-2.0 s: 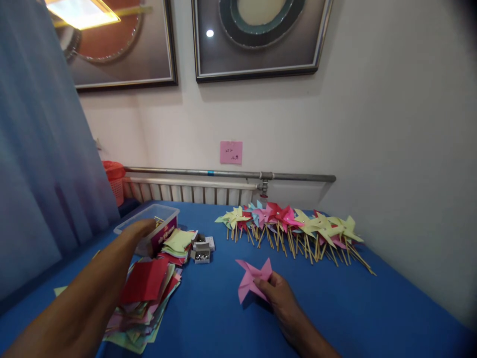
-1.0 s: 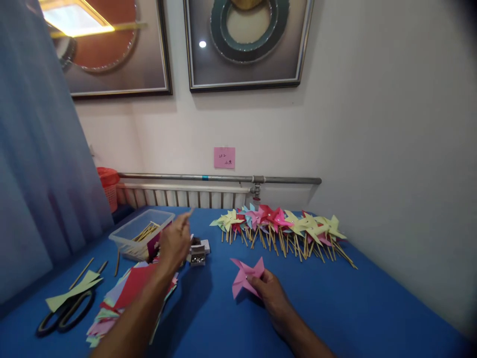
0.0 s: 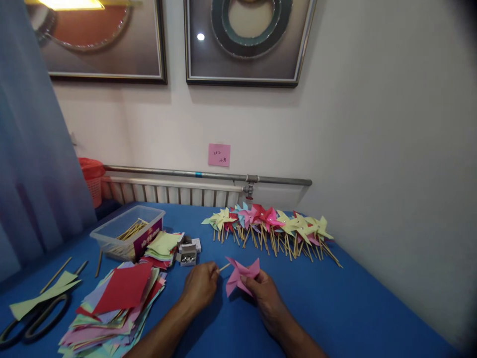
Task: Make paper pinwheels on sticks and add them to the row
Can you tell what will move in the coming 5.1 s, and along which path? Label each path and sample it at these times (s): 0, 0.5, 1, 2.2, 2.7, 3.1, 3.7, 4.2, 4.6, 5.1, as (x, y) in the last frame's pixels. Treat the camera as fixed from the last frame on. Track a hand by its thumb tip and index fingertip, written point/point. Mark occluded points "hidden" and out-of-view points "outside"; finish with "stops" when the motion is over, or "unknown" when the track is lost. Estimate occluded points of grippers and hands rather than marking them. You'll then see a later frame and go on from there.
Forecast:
pink paper pinwheel: (241, 275) (244, 258) (237, 269) stops
left hand: (217, 270)/(217, 279) (218, 262)/(216, 272) (225, 272)/(224, 279) (223, 278)/(225, 282) stops
right hand: (239, 275)/(238, 272) (243, 257)/(244, 255) (236, 269)/(235, 267) stops

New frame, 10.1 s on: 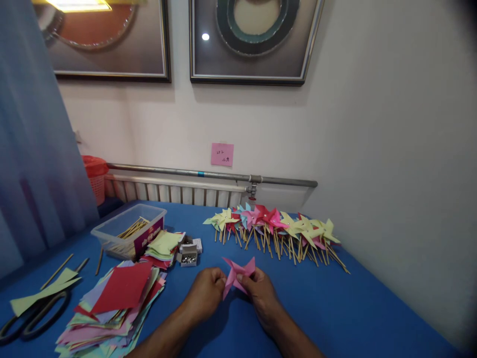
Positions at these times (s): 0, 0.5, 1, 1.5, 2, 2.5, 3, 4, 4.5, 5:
pink paper pinwheel: (238, 274) (238, 275) (238, 274) (238, 273) (238, 273) (238, 273) (238, 272) (238, 272) (240, 270) (231, 253)
right hand: (237, 272)/(235, 269) (236, 271)/(236, 270) (236, 273)/(237, 268) (235, 272)/(235, 267) (235, 272)/(235, 267) (235, 272)/(236, 267) (235, 271)/(234, 268) (236, 271)/(234, 268) (240, 269)/(239, 266) (254, 255)/(249, 260)

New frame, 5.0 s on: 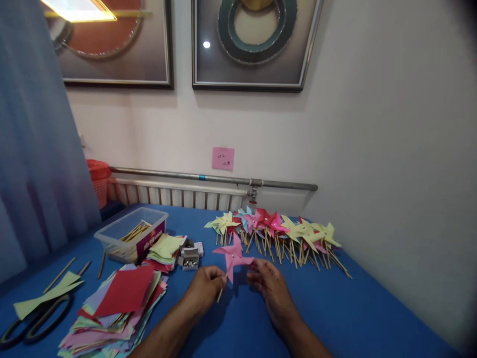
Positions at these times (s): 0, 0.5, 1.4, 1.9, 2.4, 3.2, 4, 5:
wooden stick: (224, 283) (230, 280) (231, 278) stops
left hand: (230, 277)/(225, 284) (233, 273)/(229, 280) (235, 271)/(227, 277) (228, 269)/(224, 274) (224, 266)/(220, 273) (212, 256)/(210, 259) (222, 267)/(222, 274) (224, 268)/(221, 276)
right hand: (256, 258)/(251, 264) (228, 286)/(233, 294) (224, 281)/(227, 290) (227, 288)/(229, 294) (228, 291)/(227, 294) (227, 283)/(231, 288) (226, 288)/(230, 292) (226, 289)/(228, 292)

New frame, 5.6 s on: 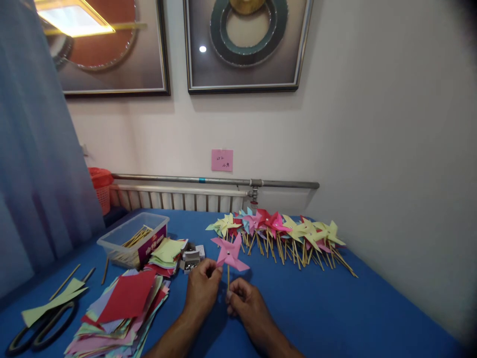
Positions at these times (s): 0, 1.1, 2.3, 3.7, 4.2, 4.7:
left hand: (220, 266)/(219, 274) (234, 277)/(230, 285) (216, 259)/(214, 267) (223, 265)/(222, 273) (225, 268)/(223, 272) (219, 266)/(218, 275)
right hand: (226, 292)/(229, 296) (224, 287)/(222, 288) (226, 295)/(226, 298) stops

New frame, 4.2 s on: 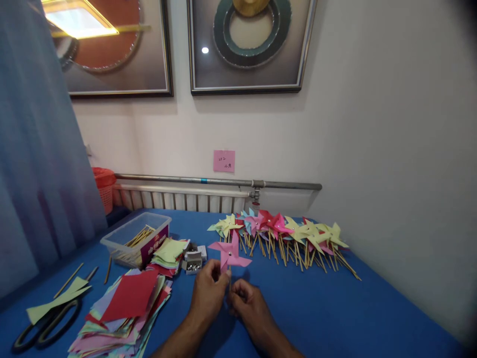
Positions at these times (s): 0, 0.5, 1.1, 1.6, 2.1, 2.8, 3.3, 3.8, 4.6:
pink paper pinwheel: (230, 254) (228, 255) (229, 255) (234, 251) (230, 251) (237, 256) (243, 261) (248, 259) (239, 255)
wooden stick: (230, 280) (229, 281) (230, 280) (232, 275) (228, 276) (233, 277) (238, 283) (244, 286) (238, 284)
left hand: (228, 269)/(226, 274) (221, 267)/(220, 277) (223, 267)/(222, 273) (235, 279)/(232, 284) (233, 274)/(231, 286) (236, 280)/(232, 291) (242, 285)/(237, 296) (245, 294)/(240, 302) (242, 289)/(236, 297)
right hand: (228, 292)/(230, 299) (228, 295)/(229, 299) (229, 295)/(229, 298) (228, 288)/(233, 295) (238, 273)/(240, 283) (247, 265)/(248, 277) (244, 269)/(243, 278) (246, 268)/(247, 279) (239, 273)/(244, 282)

